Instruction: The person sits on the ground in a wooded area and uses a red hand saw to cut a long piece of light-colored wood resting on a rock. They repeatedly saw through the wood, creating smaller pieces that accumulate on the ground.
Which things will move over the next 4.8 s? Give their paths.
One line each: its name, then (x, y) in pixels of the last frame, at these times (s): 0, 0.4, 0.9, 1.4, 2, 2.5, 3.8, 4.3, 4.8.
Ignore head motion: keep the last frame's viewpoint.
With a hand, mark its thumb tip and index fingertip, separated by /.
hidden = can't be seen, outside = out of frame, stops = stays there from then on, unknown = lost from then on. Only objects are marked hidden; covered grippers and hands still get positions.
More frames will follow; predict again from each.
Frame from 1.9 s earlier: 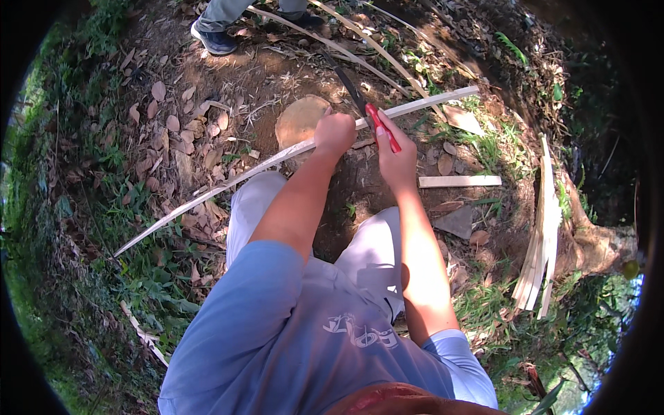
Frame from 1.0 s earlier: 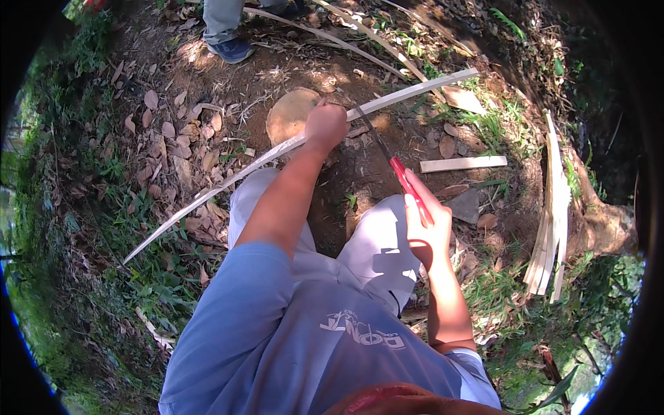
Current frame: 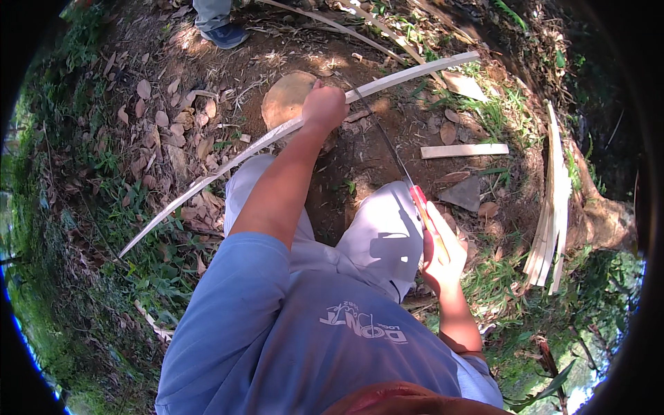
red-handled hand saw: (411, 185) (355, 77) (396, 181) (399, 158) (412, 139) (403, 147) (340, 60) (381, 123) (388, 131)
left hand: (343, 107)/(337, 108) (343, 106)/(336, 107) (341, 108)/(332, 108) (341, 100)/(333, 90) (340, 103)/(333, 94) stops
right hand: (425, 230)/(430, 203) (365, 102)/(366, 82) (404, 228)/(407, 213) (419, 211)/(422, 175) (436, 182)/(441, 153) (430, 187)/(432, 160) (355, 74)/(355, 61) (402, 157)/(403, 134) (410, 166)/(411, 144)

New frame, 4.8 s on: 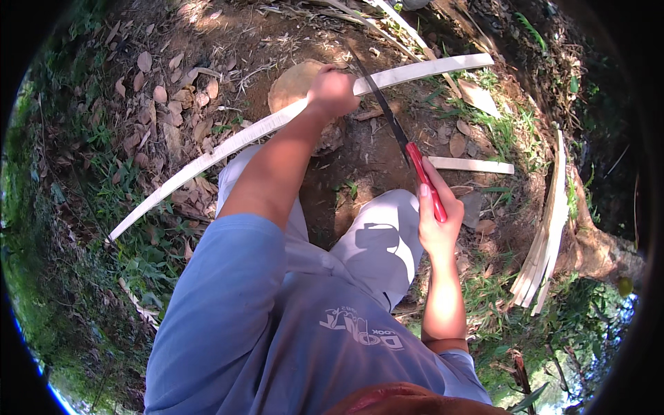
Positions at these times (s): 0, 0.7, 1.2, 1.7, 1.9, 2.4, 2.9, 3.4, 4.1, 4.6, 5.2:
red-handled hand saw: (406, 143) (410, 156) (407, 125) (410, 150) (414, 148) (371, 70) (408, 152) (399, 130) (371, 68) (409, 144) (394, 145)
right hand: (424, 184)/(427, 160) (423, 199)/(427, 179) (424, 169)/(429, 148) (425, 194)/(432, 170) (430, 192)/(436, 166) (389, 106)/(392, 84) (422, 196)/(428, 172) (413, 172)/(418, 153) (388, 102)/(390, 83) (422, 185)/(427, 162) (405, 187)/(410, 168)

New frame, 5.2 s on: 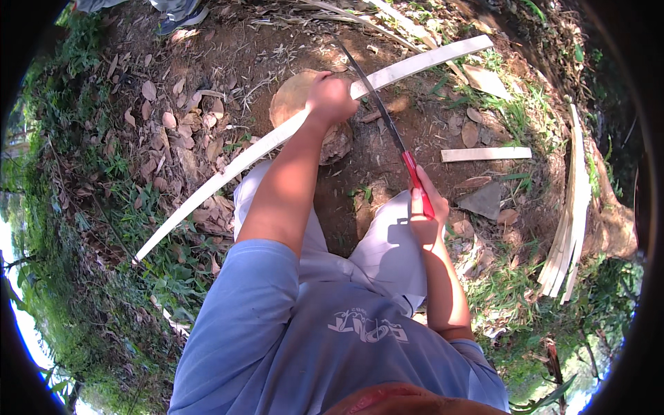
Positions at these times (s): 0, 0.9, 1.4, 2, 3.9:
red-handled hand saw: (400, 145) (378, 97) (432, 181) (422, 158) (427, 188)
long light-colored wood strip: (298, 121) (297, 123) (299, 120) (292, 107) (294, 109)
left hand: (351, 102)/(347, 96) (353, 102)/(349, 98) (354, 102)/(349, 97) (354, 86)/(346, 80) (354, 88)/(342, 85)
right hand: (416, 187)/(419, 167) (399, 140)/(401, 117) (446, 237)/(452, 214) (443, 211)/(452, 179) (442, 241)/(450, 209)

